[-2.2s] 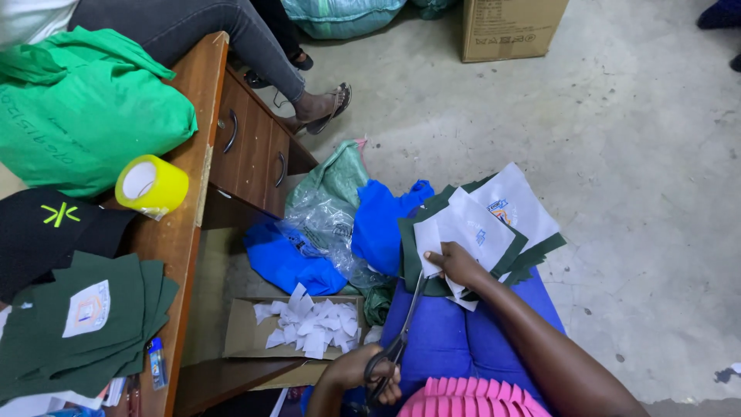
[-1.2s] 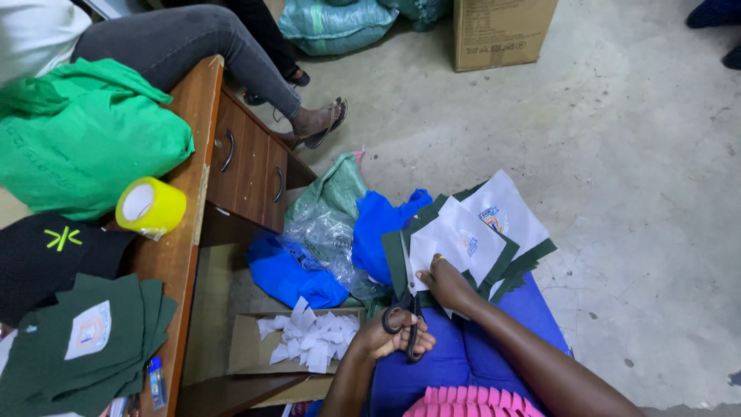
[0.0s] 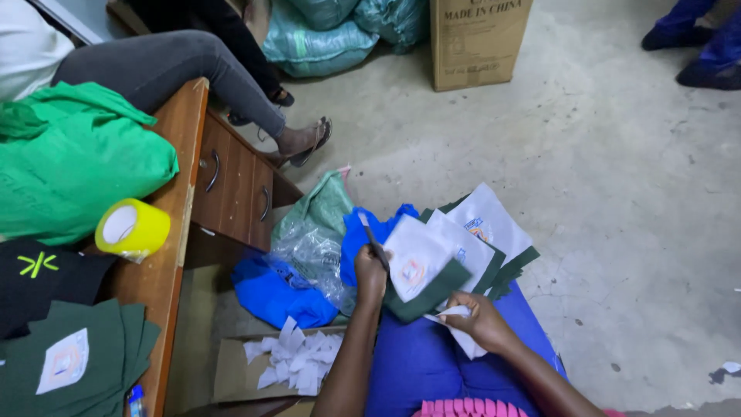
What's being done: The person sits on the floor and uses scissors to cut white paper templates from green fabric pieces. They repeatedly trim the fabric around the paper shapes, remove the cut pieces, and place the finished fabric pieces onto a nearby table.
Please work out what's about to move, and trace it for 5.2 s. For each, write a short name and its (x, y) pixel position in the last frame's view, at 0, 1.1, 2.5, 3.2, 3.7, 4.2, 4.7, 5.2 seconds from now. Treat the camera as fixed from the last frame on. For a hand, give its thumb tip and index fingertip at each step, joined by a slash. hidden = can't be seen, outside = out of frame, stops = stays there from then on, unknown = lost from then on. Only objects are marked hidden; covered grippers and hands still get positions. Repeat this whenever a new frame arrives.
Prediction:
black-handled scissors: (376, 248) (403, 260) (411, 325) (398, 294) (396, 238) (369, 258) (415, 259) (394, 316)
green fabric piece with white backing: (419, 269) (421, 282) (422, 282) (413, 285) (422, 290) (412, 275) (430, 307) (433, 299)
bunch of white paper scraps: (461, 328) (438, 309) (440, 316) (450, 324) (449, 316) (455, 297) (440, 310) (451, 312)
left hand: (390, 254)/(384, 249) (405, 290)/(402, 284) (417, 357)/(425, 370) (408, 313)/(412, 325) (400, 270)/(386, 263) (388, 263)/(382, 260) (418, 285)/(410, 277) (398, 346)/(394, 353)
right hand: (442, 318)/(451, 318) (408, 278)/(409, 282) (420, 276)/(425, 275) (428, 291)/(415, 283) (429, 279)/(427, 283) (449, 288)/(450, 272) (419, 265)/(420, 289) (431, 280)/(429, 287)

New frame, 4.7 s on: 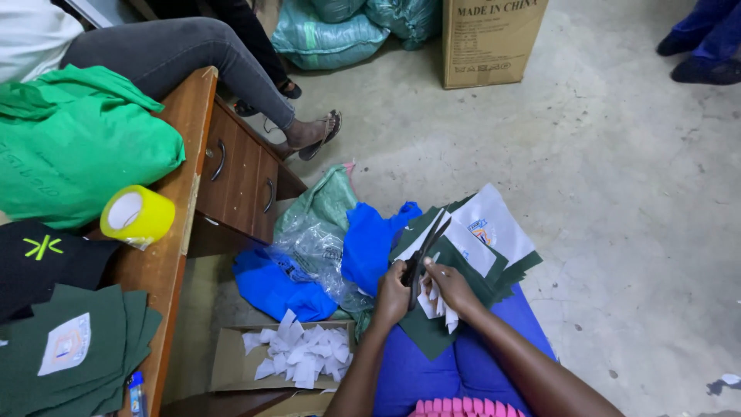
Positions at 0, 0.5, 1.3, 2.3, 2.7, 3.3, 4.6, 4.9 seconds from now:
black-handled scissors: (420, 255) (397, 312) (393, 326) (375, 264) (298, 277) (23, 381) (411, 229) (438, 247)
green fabric piece with white backing: (433, 303) (436, 295) (430, 300) (423, 300) (336, 271) (95, 331) stops
green fabric piece with white backing: (469, 247) (469, 247) (469, 247) (469, 247) (469, 247) (450, 258) stops
bunch of white paper scraps: (443, 307) (453, 309) (447, 325) (445, 310) (471, 321) (462, 346) (466, 302) (466, 302)
left hand: (422, 281)/(414, 273) (400, 341)/(395, 348) (387, 357)/(384, 368) (394, 293)/(374, 281) (309, 287)/(308, 284) (68, 396)/outside (415, 261)/(409, 254) (439, 276)/(431, 266)
right hand: (424, 261)/(423, 285) (435, 277)/(432, 283) (431, 292)/(434, 296) (435, 303)/(422, 289) (459, 286)/(462, 299) (424, 300)/(442, 317) (430, 256)/(433, 264) (436, 258)/(446, 268)

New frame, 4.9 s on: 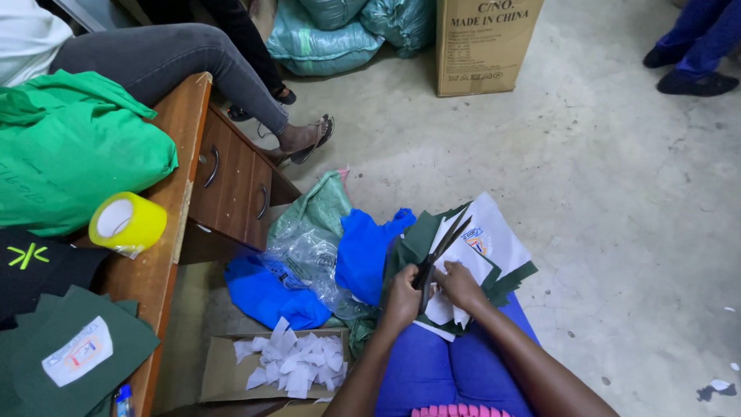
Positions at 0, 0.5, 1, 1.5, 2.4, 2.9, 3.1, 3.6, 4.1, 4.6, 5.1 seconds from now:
black-handled scissors: (432, 258) (369, 303) (385, 341) (401, 316) (420, 286) (419, 277) (393, 250) (461, 219) (391, 220) (420, 252) (408, 237)
green fabric piece with white backing: (446, 269) (435, 271) (437, 271) (436, 270) (439, 266) (439, 273) (439, 276) (441, 278) (426, 258) (435, 277) (436, 287)
bunch of white paper scraps: (460, 313) (464, 314) (461, 316) (461, 318) (468, 321) (471, 327) (477, 332) (481, 337) (488, 321) (449, 323) (452, 317)
left hand: (433, 287)/(425, 277) (372, 326)/(374, 334) (372, 379)/(373, 390) (393, 352)/(394, 363) (421, 313)/(424, 324) (422, 301)/(419, 311) (407, 275)/(404, 281) (446, 242)/(446, 234) (400, 240)/(397, 240) (413, 281)/(409, 275) (414, 276)/(406, 269)
right hand: (430, 269)/(440, 279) (436, 273)/(438, 279) (439, 270)/(451, 281) (439, 270)/(445, 282) (440, 277)/(445, 286) (437, 285)/(439, 287) (454, 287)/(439, 285) (470, 314)/(481, 321) (478, 298)/(494, 300) (417, 302)/(428, 289) (424, 282)/(434, 292)

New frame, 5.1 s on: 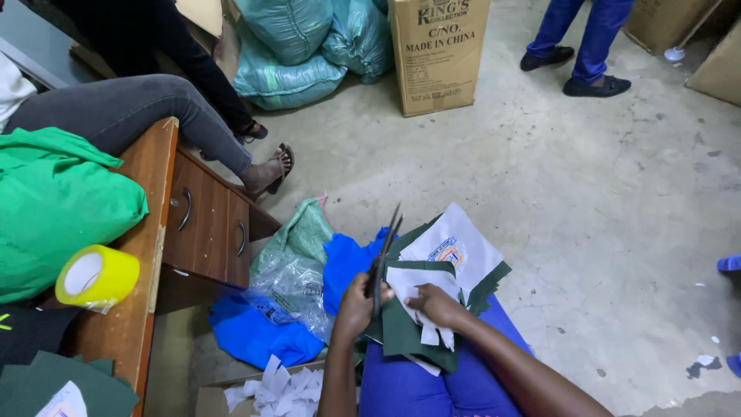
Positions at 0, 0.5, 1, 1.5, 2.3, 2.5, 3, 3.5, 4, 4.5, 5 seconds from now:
black-handled scissors: (382, 257) (385, 374) (390, 377) (394, 345) (392, 342) (391, 341) (391, 325) (358, 281) (393, 238) (357, 272) (380, 274)
green fabric piece with white backing: (419, 303) (409, 305) (408, 307) (410, 304) (408, 304) (407, 304) (407, 304) (403, 304) (407, 307) (404, 303) (415, 306)
bunch of white paper scraps: (435, 331) (432, 335) (425, 333) (424, 335) (428, 336) (428, 337) (428, 342) (433, 344) (442, 348) (439, 337) (426, 335)
left hand: (393, 296)/(384, 290) outside outside (399, 380)/(409, 394) (400, 378)/(403, 392) (398, 376)/(397, 392) (400, 351)/(403, 369) (381, 298)/(382, 304) (384, 263)/(379, 263) (376, 290)/(370, 292) (392, 296)/(384, 286)
right hand: (404, 300)/(415, 309) (402, 303)/(407, 310) (405, 296)/(416, 303) (410, 302)/(420, 316) (411, 303)/(421, 315) (411, 304)/(424, 312) (410, 307)/(421, 315) (413, 310)/(413, 313) (413, 316)/(422, 318) (419, 312)/(425, 313) (403, 300)/(405, 305)

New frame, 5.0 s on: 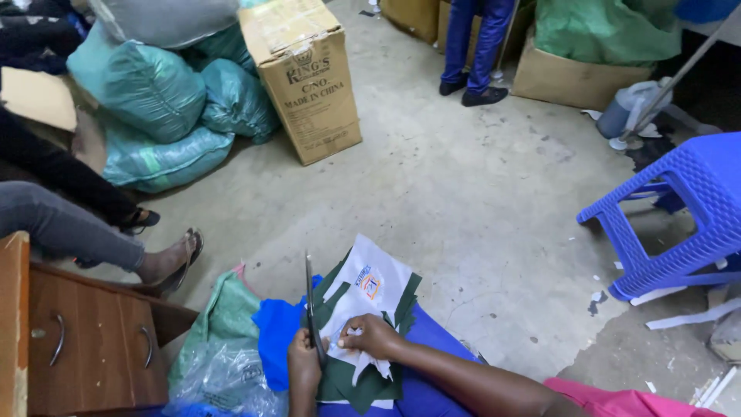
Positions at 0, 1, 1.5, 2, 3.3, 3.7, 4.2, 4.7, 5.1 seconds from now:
black-handled scissors: (311, 322) (321, 390) outside (324, 388) (307, 316) (360, 290) (357, 285) (367, 289) (368, 289)
green fabric piece with white backing: (353, 339) (357, 337) (352, 342) (351, 342) (350, 357) stops
bunch of white paper scraps: (369, 364) (378, 361) (381, 358) (382, 365) (400, 377) (411, 375) (405, 382) (412, 381) (406, 377)
left hand: (329, 339)/(319, 332) outside outside outside (321, 340)/(315, 338) (350, 314)/(344, 305) (351, 314)/(344, 305) (353, 312)/(353, 301) (354, 307)/(353, 297)
right hand: (339, 339)/(342, 342) (349, 339)/(358, 337) (350, 339)/(362, 342) (352, 342)/(364, 345) (372, 360)/(363, 364) (390, 361)/(380, 360) (387, 370)/(394, 356) (371, 356)/(371, 367) (376, 353)/(375, 345)

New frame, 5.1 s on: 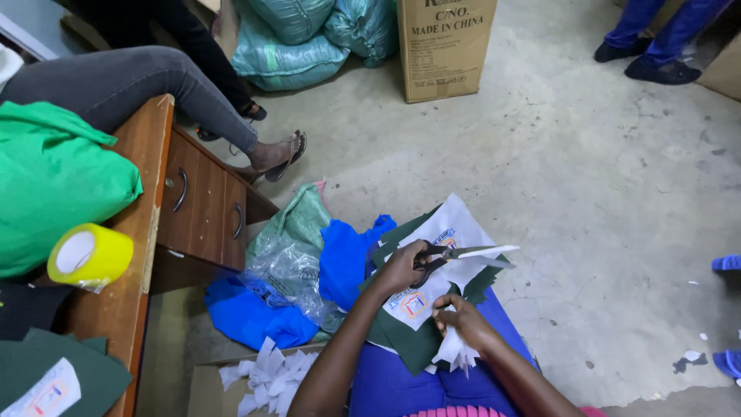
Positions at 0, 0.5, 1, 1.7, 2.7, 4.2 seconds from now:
black-handled scissors: (449, 254) (455, 258) (345, 222) (402, 243) (371, 251) (369, 314)
green fabric piece with white backing: (410, 308) (413, 305) (404, 280) (416, 302) (411, 299) (417, 295)
bunch of white paper scraps: (456, 349) (457, 346) (448, 325) (421, 302) (420, 307) (425, 318)
left hand: (428, 265)/(431, 254) (437, 262)/(436, 259) (370, 239)/(370, 236) (400, 269)/(394, 261) (389, 255)/(383, 250) (380, 336)/(372, 333)
right hand: (434, 315)/(435, 307) (434, 315)/(443, 310) (426, 290)/(427, 291) (407, 261)/(408, 281) (398, 267)/(399, 281) (401, 287)/(405, 294)

